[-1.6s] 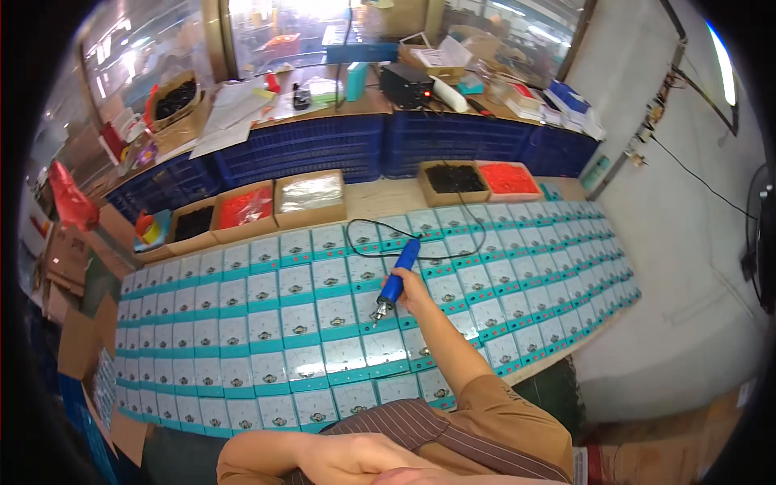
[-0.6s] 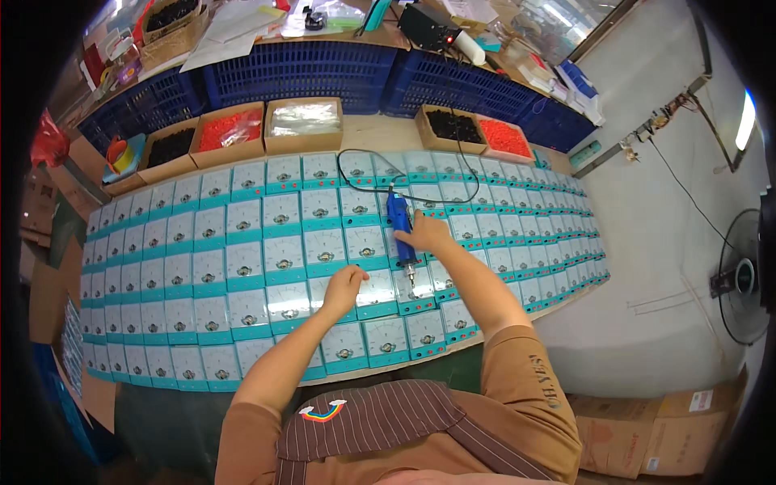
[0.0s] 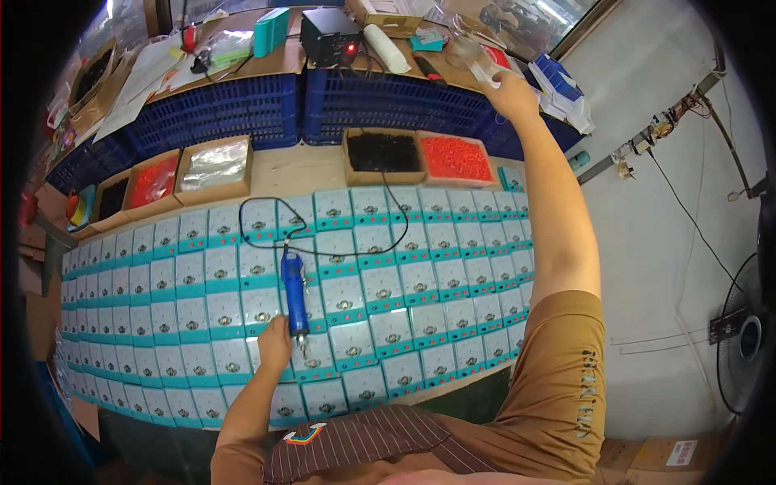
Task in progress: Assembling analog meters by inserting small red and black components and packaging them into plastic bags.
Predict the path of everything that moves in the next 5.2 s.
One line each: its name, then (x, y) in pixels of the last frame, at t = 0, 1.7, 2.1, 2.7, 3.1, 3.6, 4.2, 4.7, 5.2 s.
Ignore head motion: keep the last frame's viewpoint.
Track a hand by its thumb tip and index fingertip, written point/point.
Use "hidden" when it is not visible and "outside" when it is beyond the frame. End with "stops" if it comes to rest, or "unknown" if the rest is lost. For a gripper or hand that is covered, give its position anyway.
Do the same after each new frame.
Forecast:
teal and white analog meter: (427, 40) (434, 33) (446, 32) (456, 24) (452, 21) (486, 11) (371, 280) (433, 322) (324, 362)
left hand: (285, 325)/(285, 323) (287, 354)/(286, 341) (293, 358)/(289, 344) (296, 356)/(291, 343) (296, 356)/(292, 343) (294, 340)/(292, 333) (273, 318)/(275, 318) outside unknown
right hand: (478, 86)/(493, 84) (429, 32)/(450, 25) (438, 28)/(451, 20) (442, 23)/(457, 16) (449, 17)/(464, 10) (498, 12)/(509, 10) (386, 245)/(378, 244) (451, 313)/(437, 309) (340, 359)/(333, 347)

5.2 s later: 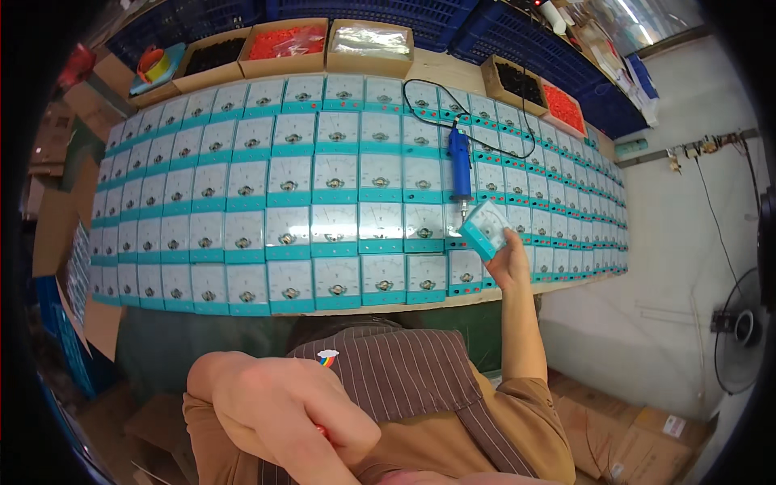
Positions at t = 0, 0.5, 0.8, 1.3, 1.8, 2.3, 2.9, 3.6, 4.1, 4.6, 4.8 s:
blue electric screwdriver: (460, 165) (460, 165) (460, 165) (460, 165) hidden hidden (456, 160) (478, 171) (454, 151) (519, 172) (585, 196)
teal and white analog meter: (486, 230) (426, 156) (406, 147) (409, 144) (384, 29) (368, 47) (358, 47) stops
handful of small red caps: (321, 432) hidden hidden hidden hidden hidden (332, 73) (317, 189) (366, 198) (373, 199) (356, 198)
small red cap: hidden hidden hidden hidden hidden hidden hidden hidden (377, 189) (437, 179) (522, 159)
left hand: outside (325, 58)/(330, 71) (344, 35)/(351, 39) (339, 54)/(340, 59) (340, 59)/(349, 62) (343, 52)/(358, 52) (340, 60)/(345, 68) (330, 169)/(341, 176) (373, 179)/(373, 189) (381, 182)/(385, 194) (365, 182)/(370, 191)
right hand: (506, 227)/(491, 219) (448, 156)/(435, 151) (426, 145)/(418, 142) (432, 142)/(423, 142) (401, 27)/(399, 31) (376, 53)/(387, 50) (450, 176)/(470, 169) (482, 159)/(470, 154) (485, 151)/(451, 135) (546, 174)/(530, 159) (606, 195)/(602, 175)

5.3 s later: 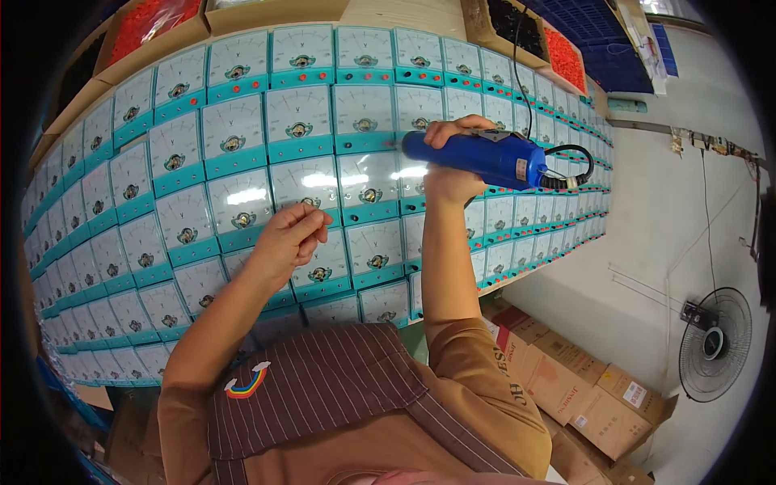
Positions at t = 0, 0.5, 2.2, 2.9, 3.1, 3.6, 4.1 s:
blue electric screwdriver: (475, 158) (460, 146) (418, 160) (408, 168) (386, 146) (404, 133) (367, 199)
handful of small red caps: hidden hidden hidden (294, 210) (278, 222) hidden hidden
left hand: (321, 211)/(326, 224) (318, 208)/(323, 221) (310, 189)/(319, 200) (294, 180)/(308, 191) (278, 192)/(296, 197) stops
right hand: (504, 152)/(469, 122) (489, 134)/(454, 114) (462, 148)/(407, 125) (466, 141)/(418, 130) (444, 132)/(389, 110) (458, 117)/(410, 96) (450, 146)/(392, 150)

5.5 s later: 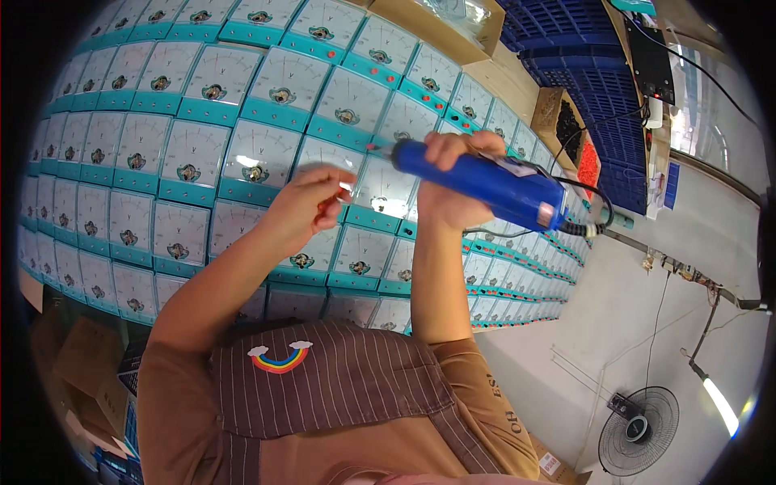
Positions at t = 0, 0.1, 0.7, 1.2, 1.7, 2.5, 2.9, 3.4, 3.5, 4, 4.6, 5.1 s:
blue electric screwdriver: (478, 182) (463, 166) (481, 168) (448, 156) (417, 146) (376, 111) (401, 110) (370, 98) (345, 92) (377, 85) (268, 76) (280, 58)
handful of small red caps: (325, 207) hidden hidden hidden hidden hidden hidden (246, 177) hidden hidden hidden hidden
left hand: (336, 167)/(351, 178) (333, 183)/(347, 193) (320, 172)/(327, 182) (295, 156)/(306, 166) (310, 169)/(314, 182) (243, 161)/(259, 160) (254, 152)/(262, 160) (242, 144)/(259, 146) (241, 156)/(259, 158) (232, 151)/(245, 160) (218, 171)/(235, 174) (218, 168)/(226, 180)
right hand: (521, 181)/(480, 144) (504, 166)/(458, 129) (526, 163)/(489, 135) (497, 153)/(442, 119) (462, 142)/(406, 109) (418, 93)/(365, 72) (454, 95)/(393, 70) (415, 76)/(355, 54) (385, 72)/(331, 59) (431, 61)/(366, 42) (304, 40)/(251, 45) (316, 24)/(261, 30)

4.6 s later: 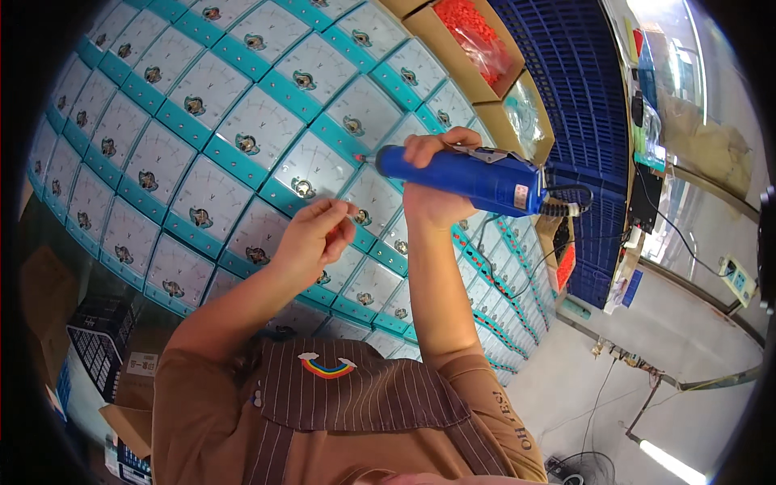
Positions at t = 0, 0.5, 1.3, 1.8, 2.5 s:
blue electric screwdriver: (461, 176) (468, 164) (436, 142) (487, 160) (508, 105)
left hand: (341, 202)/(355, 212) (344, 201)/(344, 213) (333, 206)/(345, 216) (325, 182)/(328, 195) (365, 138)/(383, 151)
right hand: (501, 173)/(453, 138) (504, 161)/(463, 131) (477, 135)/(421, 108) (524, 148)/(493, 129) (551, 113)/(509, 75)

